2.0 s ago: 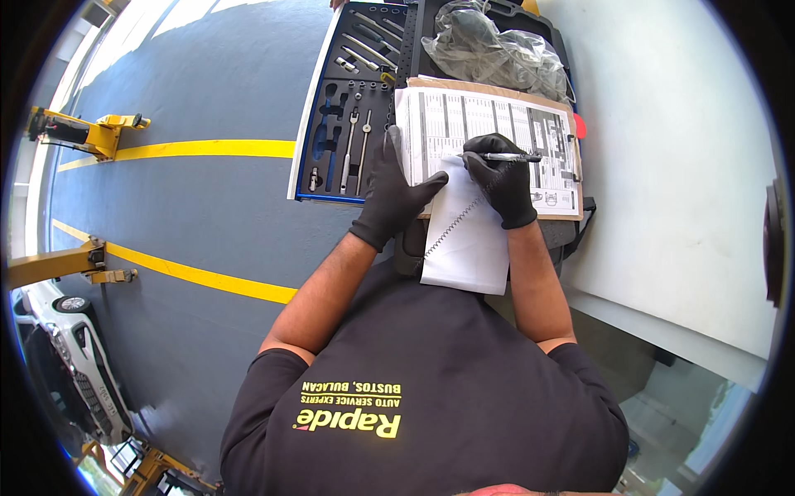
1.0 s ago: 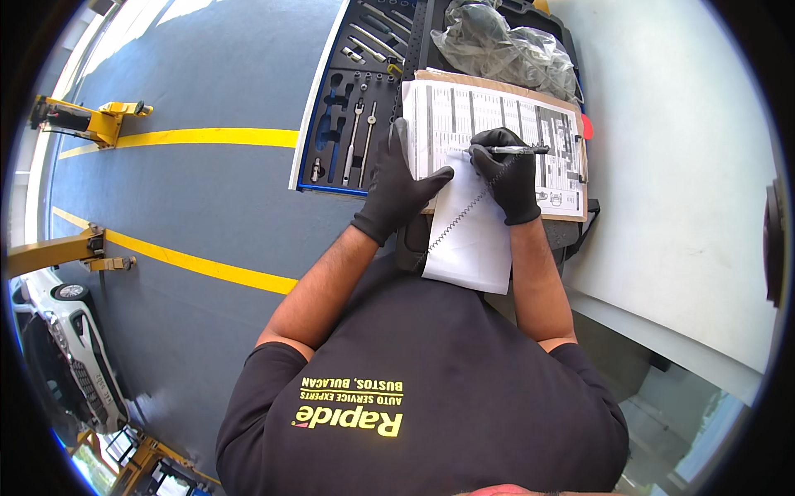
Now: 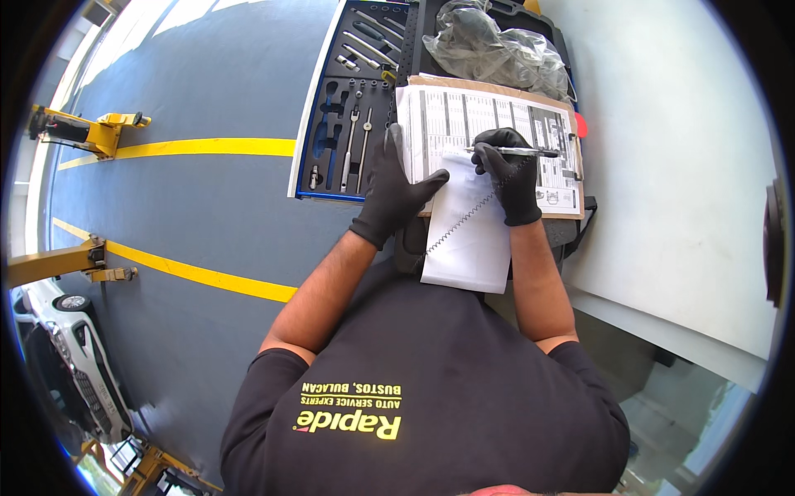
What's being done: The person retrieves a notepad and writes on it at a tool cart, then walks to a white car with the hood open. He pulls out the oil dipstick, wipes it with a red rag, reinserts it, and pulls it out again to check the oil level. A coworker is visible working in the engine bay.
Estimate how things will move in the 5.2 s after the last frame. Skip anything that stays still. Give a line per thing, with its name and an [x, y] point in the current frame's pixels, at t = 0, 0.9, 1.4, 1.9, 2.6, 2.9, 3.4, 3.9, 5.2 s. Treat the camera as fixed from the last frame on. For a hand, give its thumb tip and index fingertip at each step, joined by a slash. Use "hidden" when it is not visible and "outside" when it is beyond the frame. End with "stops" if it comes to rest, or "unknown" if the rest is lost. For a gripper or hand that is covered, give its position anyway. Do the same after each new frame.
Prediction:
white paper sheet with printed prices: [467, 226] [460, 229] [230, 177] [279, 307] [285, 389] [280, 384] [278, 383] [235, 340] [142, 417]
pen with coiled cord: [514, 151] [480, 268] [485, 320] [407, 282] [404, 234] hidden hidden hidden hidden
left hand: [441, 178]/[393, 128] [437, 246]/[408, 257] [232, 251]/[240, 267] [276, 327]/[275, 341] [279, 390]/[282, 400] [275, 392]/[279, 401] [269, 379]/[271, 388] [230, 347]/[232, 357] [138, 448]/[141, 451]
right hand: [479, 146]/[480, 143] [464, 261]/[459, 236] [458, 304]/[455, 293] [410, 290]/[393, 272] [398, 223]/[413, 220] [413, 214]/[420, 211] [417, 221]/[422, 221] [425, 212]/[423, 206] [138, 412]/[136, 410]

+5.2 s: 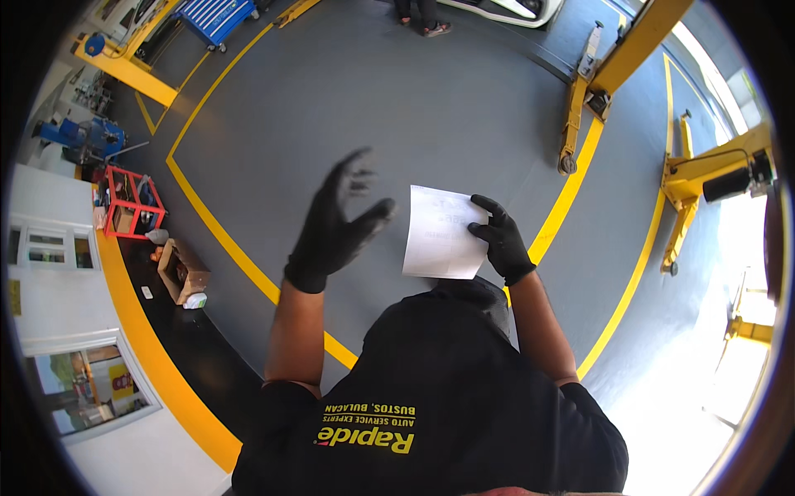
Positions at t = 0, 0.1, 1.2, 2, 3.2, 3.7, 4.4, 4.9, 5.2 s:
white paper sheet with printed prices: [445, 233] [435, 206] [349, 8] outside outside outside outside outside [182, 0]
left hand: [400, 251]/[379, 217] [336, 161]/[286, 72] [270, 52]/[264, 54] [240, 35]/[242, 38] outside outside outside/[181, 1] [180, 2]/[178, 5] [180, 3]/[176, 5]
right hand: [464, 245]/[463, 216] [459, 201]/[456, 171] outside outside outside outside outside stops

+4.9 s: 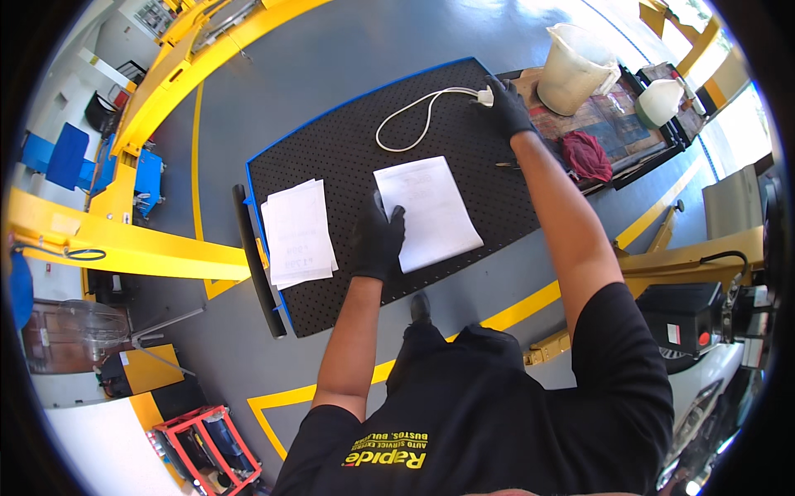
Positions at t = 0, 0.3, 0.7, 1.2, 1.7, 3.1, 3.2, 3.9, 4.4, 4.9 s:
white looped cable with plug: [431, 112] [421, 114] [433, 136] [569, 332] hidden hidden hidden hidden hidden hidden
left hand: [402, 207]/[385, 197] [406, 225]/[376, 193] [400, 222]/[382, 200] [595, 388]/[621, 366] [515, 396]/[515, 382] [718, 405]/[723, 402] [723, 400]/[727, 398] [715, 398]/[721, 393] [714, 397]/[720, 392] [721, 396]/[724, 392]
right hand: [476, 101]/[488, 79] [471, 116]/[474, 93] [449, 232]/[454, 198] [530, 456]/[544, 448] outside/[572, 495] [684, 442]/[687, 445] stops

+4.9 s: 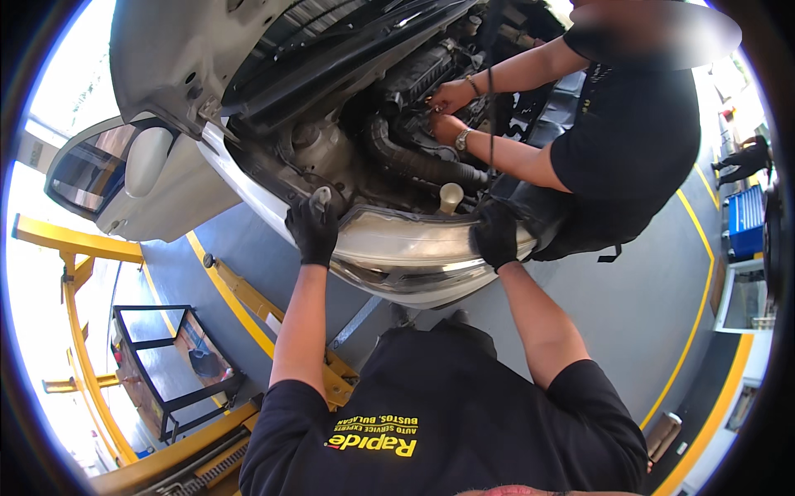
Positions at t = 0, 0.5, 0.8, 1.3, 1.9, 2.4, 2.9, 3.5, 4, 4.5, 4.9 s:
left hand: [331, 207]/[318, 206] [381, 421]/[379, 432] [400, 430]/[397, 440] [358, 380]/[355, 378] [391, 431]/[385, 422] [372, 421]/[367, 417] [348, 358]/[347, 360] [341, 344]/[327, 345] [471, 329]/[467, 321] [517, 317]/[511, 320] [636, 265]/[627, 263]
right hand: [474, 227]/[480, 209] [468, 223]/[474, 206] [478, 256]/[484, 241] [506, 329]/[506, 326] [505, 357]/[508, 361] [499, 350]/[500, 352] [490, 308]/[487, 307] [506, 389]/[503, 388] [515, 439]/[509, 442] [620, 369]/[616, 370] [665, 327]/[659, 330]

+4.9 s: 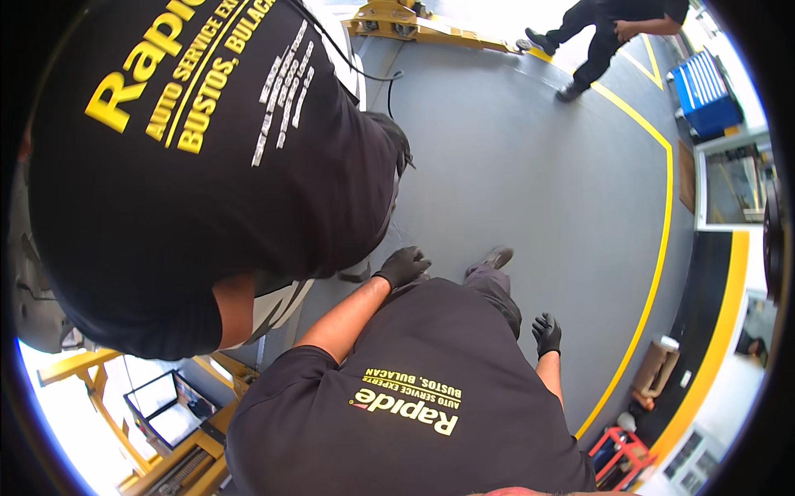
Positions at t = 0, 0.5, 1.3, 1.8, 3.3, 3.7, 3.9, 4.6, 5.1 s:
left hand: [429, 263]/[420, 261] [490, 138]/[482, 145] [407, 50]/[395, 60] [306, 31]/[293, 40] [255, 60]/[240, 60] [255, 59]/[244, 61] [262, 64]/[251, 68] [267, 76]/[264, 84] [265, 83]/[264, 89]
right hand: [548, 312]/[542, 313] [550, 180]/[543, 183] [469, 48]/[472, 53] [395, 10]/[397, 14] [276, 32]/[273, 32] [277, 33]/[273, 33] [276, 33]/[273, 33] [274, 34]/[273, 33] [271, 36]/[267, 36]

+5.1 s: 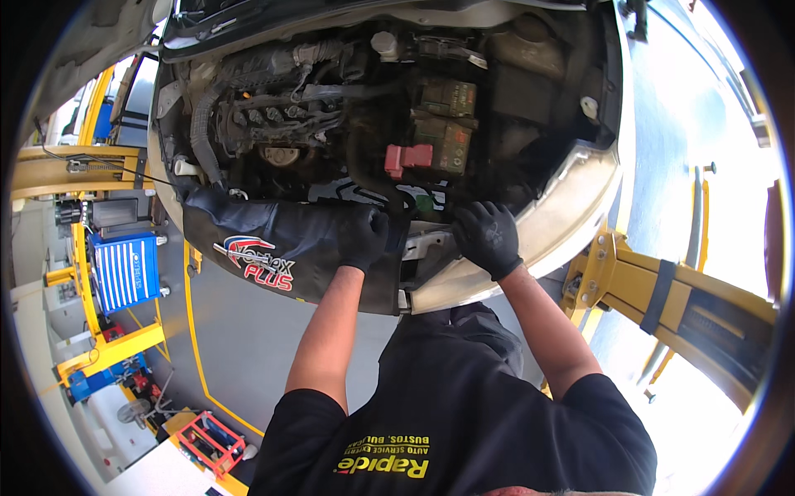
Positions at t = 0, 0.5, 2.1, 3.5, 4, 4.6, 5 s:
left hand: [385, 217]/[376, 216] [383, 218]/[375, 219] [387, 217]/[381, 222] [382, 149]/[374, 135] [383, 153]/[380, 146] [390, 147]/[383, 142] [389, 139]/[380, 135]
right hand: [458, 225]/[460, 217] [480, 329]/[478, 324] [477, 230]/[477, 221] [476, 230]/[481, 227] [476, 232]/[481, 228] [381, 148]/[383, 139] [386, 138]/[389, 134]

